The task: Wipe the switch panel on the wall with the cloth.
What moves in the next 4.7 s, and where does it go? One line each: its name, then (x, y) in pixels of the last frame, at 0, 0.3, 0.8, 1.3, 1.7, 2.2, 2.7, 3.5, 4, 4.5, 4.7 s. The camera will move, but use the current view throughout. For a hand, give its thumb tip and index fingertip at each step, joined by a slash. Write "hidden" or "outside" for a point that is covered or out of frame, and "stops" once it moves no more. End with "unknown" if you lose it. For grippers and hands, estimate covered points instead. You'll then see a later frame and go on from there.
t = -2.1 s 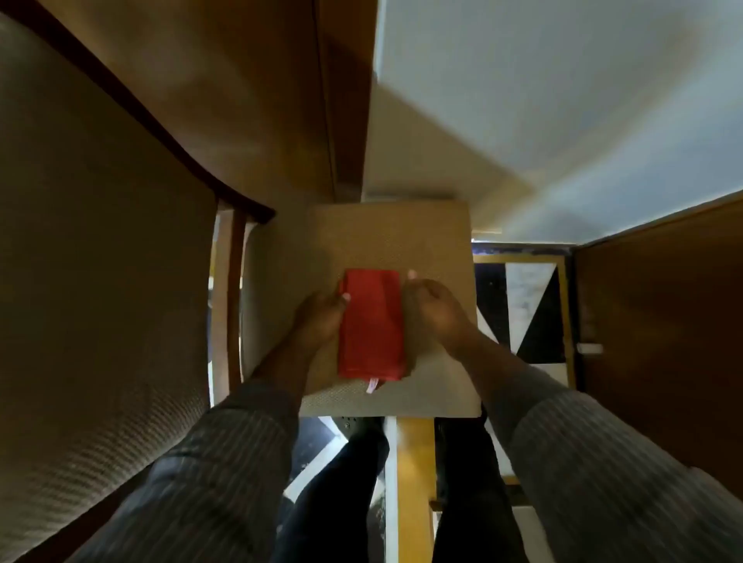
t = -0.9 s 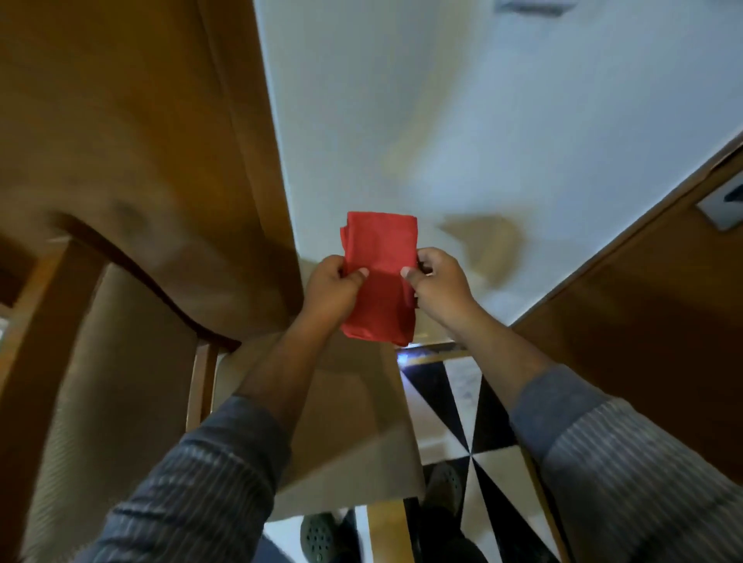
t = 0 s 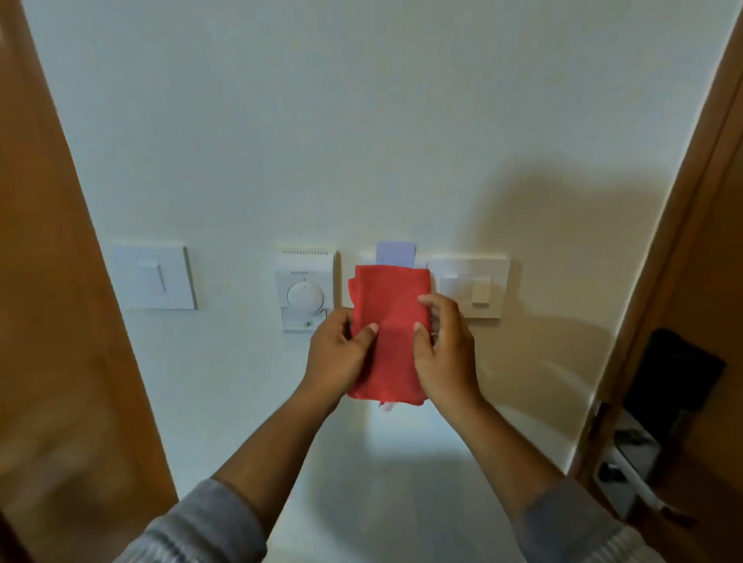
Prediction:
red folded cloth: (390, 334) (396, 308) (389, 307) (386, 297) (389, 304) (391, 304) (385, 297) (399, 309) (390, 310) (396, 306) (388, 301)
left hand: (371, 322)/(371, 318) (376, 299)/(376, 302) (343, 216)/(322, 196) (330, 165)/(275, 96) (329, 161)/(263, 87) stops
right hand: (420, 324)/(419, 297) (422, 303)/(416, 278) (390, 309)/(399, 271) (355, 303)/(376, 256) (366, 313)/(377, 269) (367, 312)/(373, 272) (353, 305)/(367, 260) (371, 316)/(381, 277) (358, 322)/(365, 280) (370, 317)/(366, 279) (355, 313)/(366, 268)

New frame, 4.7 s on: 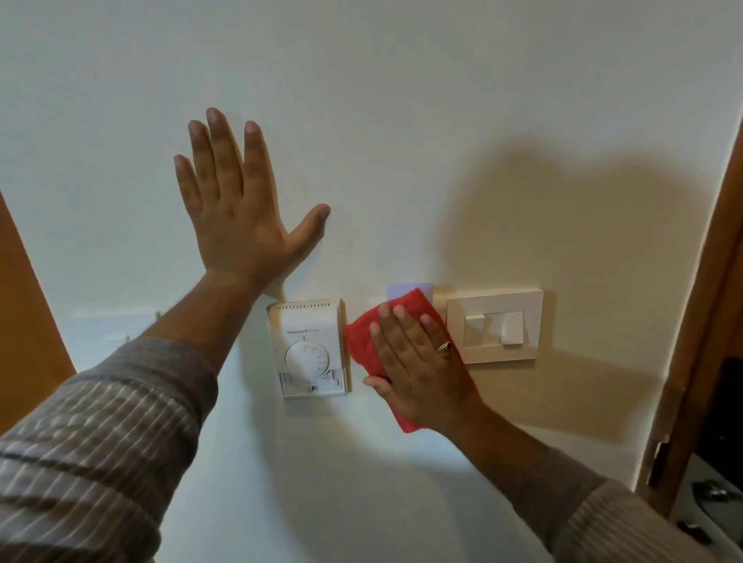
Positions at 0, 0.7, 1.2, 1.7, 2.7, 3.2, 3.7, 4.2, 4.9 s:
red folded cloth: (405, 358) (424, 369) (400, 360) (414, 366) (410, 365) (405, 361) (399, 352) (404, 360) (434, 369)
right hand: (365, 370)/(375, 318) (386, 384)/(407, 327) (364, 365)/(381, 312) (382, 370)/(394, 323) (376, 365)/(381, 321) (376, 361)/(390, 312) (365, 352)/(377, 305) (372, 360)/(381, 312) (407, 381)/(397, 335)

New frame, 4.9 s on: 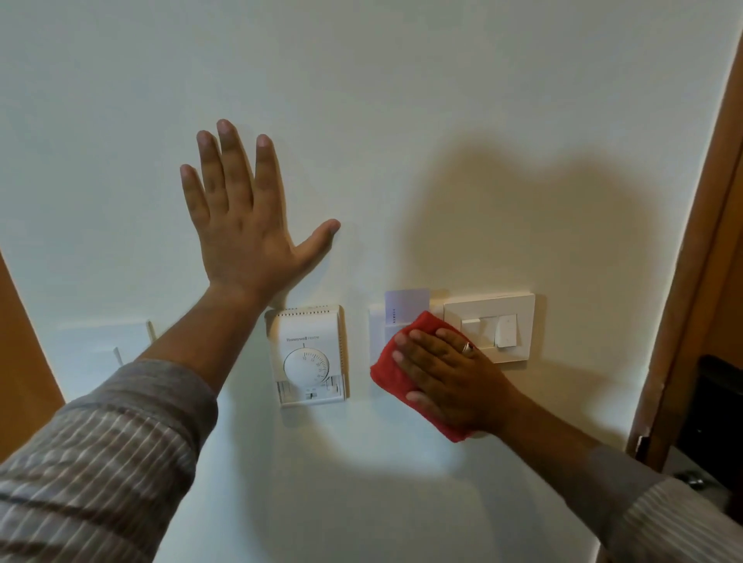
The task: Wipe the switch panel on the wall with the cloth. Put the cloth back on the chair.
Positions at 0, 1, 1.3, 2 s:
red folded cloth: (433, 374) (410, 398) (308, 503) outside
left hand: (331, 215)/(252, 137) (326, 346)/(291, 299) (284, 465)/(307, 451) outside
right hand: (406, 386)/(396, 341) (411, 344)/(420, 341) (326, 393)/(336, 394) outside

